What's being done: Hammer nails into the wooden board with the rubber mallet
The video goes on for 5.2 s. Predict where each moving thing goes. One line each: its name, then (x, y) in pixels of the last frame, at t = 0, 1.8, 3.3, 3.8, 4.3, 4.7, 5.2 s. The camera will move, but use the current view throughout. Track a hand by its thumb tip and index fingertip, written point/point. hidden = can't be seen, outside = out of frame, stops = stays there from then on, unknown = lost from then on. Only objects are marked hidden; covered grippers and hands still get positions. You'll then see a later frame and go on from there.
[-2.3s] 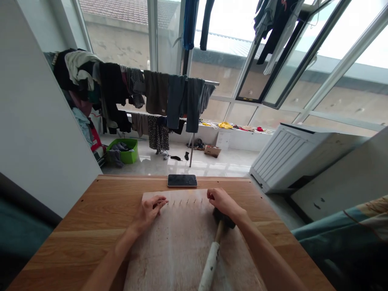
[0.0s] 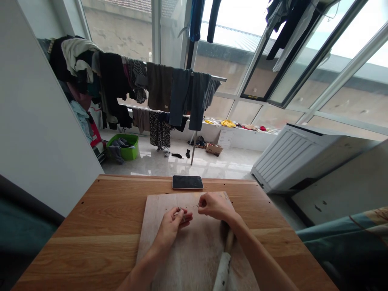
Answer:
rubber mallet: (227, 251) (227, 251) (227, 251) (227, 251) (227, 251) (227, 251) (263, 264)
wooden board: (193, 245) (193, 245) (177, 252) (225, 250) (217, 252) (206, 262) (206, 262)
left hand: (186, 208)/(187, 213) outside/(148, 270) outside/(125, 271) (183, 278)/(190, 266) (196, 263)/(198, 234) (209, 251)/(204, 223) (222, 260)/(224, 250)
right hand: (200, 210)/(200, 212) (274, 262)/(268, 248) unknown

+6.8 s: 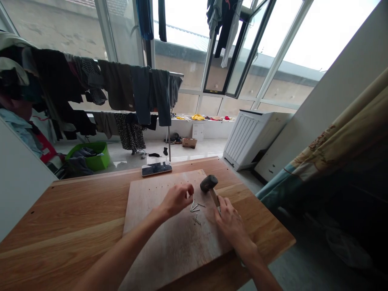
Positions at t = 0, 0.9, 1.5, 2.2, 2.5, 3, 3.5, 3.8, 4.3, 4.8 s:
rubber mallet: (218, 205) (215, 205) (215, 198) (211, 194) (215, 202) (215, 201) (215, 201) (213, 199) (200, 194) (211, 200)
metal nail: (190, 192) (193, 179) stops
metal nail: hidden hidden hidden hidden hidden (197, 190) (187, 179) stops
left hand: (191, 197)/(193, 196) (195, 178)/(197, 177) (195, 180)/(196, 175) (195, 181)/(195, 175) (196, 198)/(194, 194) (196, 196)/(198, 196) (188, 180)/(190, 180) (188, 181)/(189, 180) (187, 181)/(189, 177) (189, 190)/(188, 188)
right hand: (217, 209)/(216, 198) (212, 205)/(213, 200) (211, 197)/(209, 199) (208, 193)/(207, 191) (212, 200)/(210, 198) (212, 200)/(211, 197) (211, 200)/(210, 198) (210, 199)/(209, 196) (197, 193)/(197, 190) (208, 200)/(206, 198)

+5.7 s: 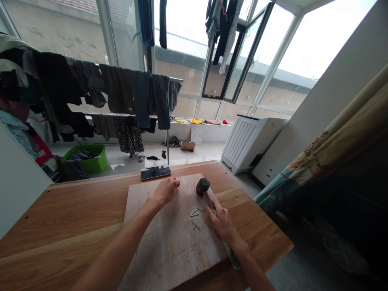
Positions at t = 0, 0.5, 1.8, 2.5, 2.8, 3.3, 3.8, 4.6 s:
rubber mallet: (213, 209) (213, 207) (215, 209) (215, 209) (215, 209) (193, 200) (199, 203) (217, 210)
metal nail: hidden hidden (204, 210) (172, 184) (174, 187) stops
metal nail: hidden hidden hidden (202, 210) (202, 210) hidden hidden (187, 190)
left hand: (176, 188)/(179, 190) (180, 186)/(184, 184) (198, 217)/(203, 214) (174, 183)/(175, 183) (175, 186)/(177, 186) (175, 186)/(176, 180) (175, 188)/(176, 178) (180, 199)/(187, 200)
right hand: (208, 207)/(206, 203) (207, 206)/(205, 205) (210, 208)/(207, 206) (210, 208)/(208, 207) (209, 207)/(207, 207) (188, 199)/(186, 197) (194, 202)/(193, 201) (211, 208)/(209, 208)

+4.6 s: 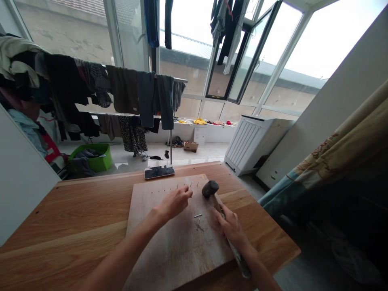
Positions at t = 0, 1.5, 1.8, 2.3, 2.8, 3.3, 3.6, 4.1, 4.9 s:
rubber mallet: (221, 211) (199, 204) (186, 201) (213, 210) (215, 214) (216, 213) (216, 212) (217, 213) (179, 202)
metal nail: (190, 191) (170, 187) (168, 187) (169, 188) (170, 189) (170, 189) (170, 189) (170, 189) hidden
metal nail: (198, 216) (198, 216) (198, 216) (198, 216) (205, 215) (211, 215) (177, 188) (163, 188) (162, 189)
left hand: (184, 199)/(190, 200) (172, 188)/(172, 184) (171, 189)/(173, 184) (178, 197)/(181, 195) (201, 218)/(201, 221) (206, 220)/(208, 219) (177, 192)/(180, 192) (166, 189)/(166, 188) (164, 190)/(166, 184)
right hand: (215, 209)/(212, 209) (194, 203)/(193, 203) (181, 202)/(181, 199) (206, 209)/(205, 209) (211, 212)/(210, 209) (212, 211)/(209, 208) (211, 211)/(210, 208) (210, 212)/(210, 210) (175, 202)/(174, 201)

